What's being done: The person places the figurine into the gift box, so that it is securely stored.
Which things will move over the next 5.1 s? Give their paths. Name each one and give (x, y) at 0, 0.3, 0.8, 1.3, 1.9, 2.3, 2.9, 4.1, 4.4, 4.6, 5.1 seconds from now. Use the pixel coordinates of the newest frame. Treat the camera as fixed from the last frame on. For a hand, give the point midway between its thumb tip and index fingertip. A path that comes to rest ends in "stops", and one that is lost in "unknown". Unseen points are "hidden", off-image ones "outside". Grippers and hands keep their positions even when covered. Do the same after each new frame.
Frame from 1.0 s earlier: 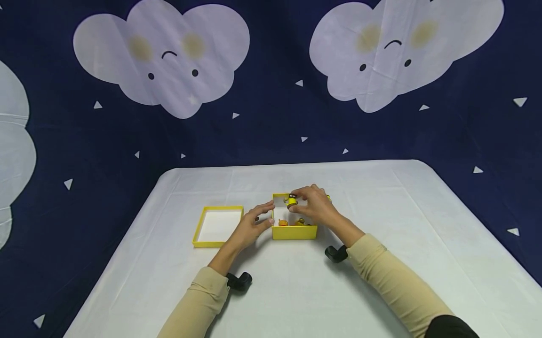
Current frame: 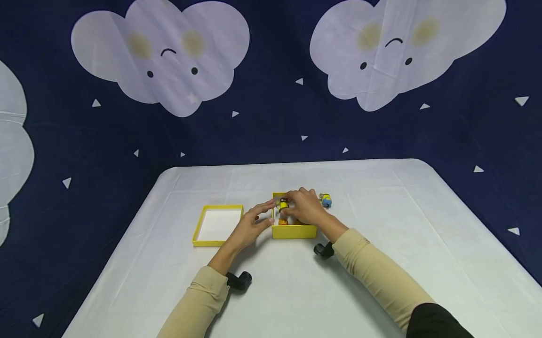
right hand: (283, 206) (282, 207) (281, 210) (280, 210) (280, 210) (281, 206) (282, 200) (313, 186) (320, 187) (324, 188) (329, 191)

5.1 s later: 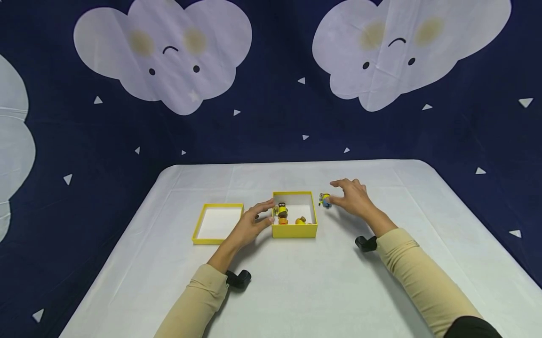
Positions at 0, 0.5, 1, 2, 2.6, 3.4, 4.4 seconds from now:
yellow and blue minion figurine: (326, 200) (326, 200) (326, 199) (328, 200) (332, 199) (328, 196) (307, 200)
right hand: (330, 191) (328, 196) (327, 199) (329, 201) (333, 198) (328, 197) (306, 200)

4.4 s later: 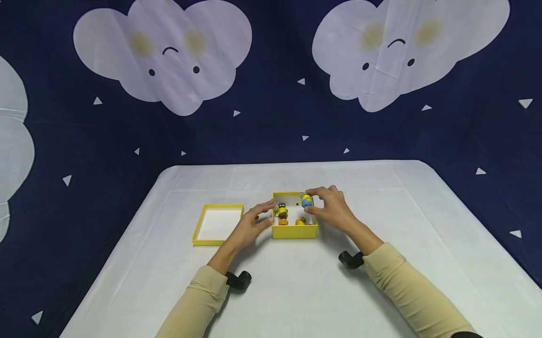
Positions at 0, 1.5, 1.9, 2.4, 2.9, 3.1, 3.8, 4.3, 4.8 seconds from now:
yellow and blue minion figurine: (307, 201) (305, 210) (304, 210) (303, 211) (300, 210) stops
right hand: (306, 201) (302, 206) (303, 209) (303, 212) (300, 208) (298, 208) (295, 209) (297, 206) (301, 202)

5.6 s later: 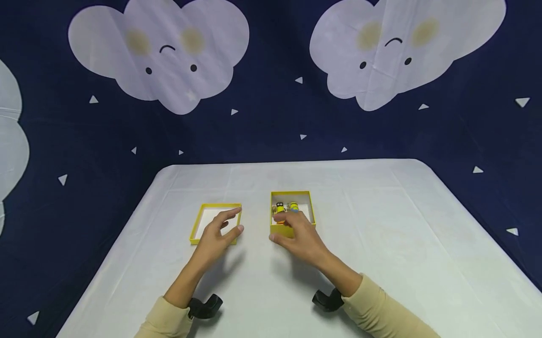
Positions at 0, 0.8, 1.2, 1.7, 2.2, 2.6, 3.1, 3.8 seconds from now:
yellow gift box lid: (216, 223) (216, 223) (216, 223) (216, 224) (217, 224) (216, 222) (216, 206) (245, 192)
left hand: (242, 219) (207, 221) (196, 224) (196, 230) (198, 230) (197, 229) (196, 214) (224, 201)
right hand: (273, 228) (239, 233) (235, 228) (233, 230) (234, 230) (234, 226) (237, 211) (267, 199)

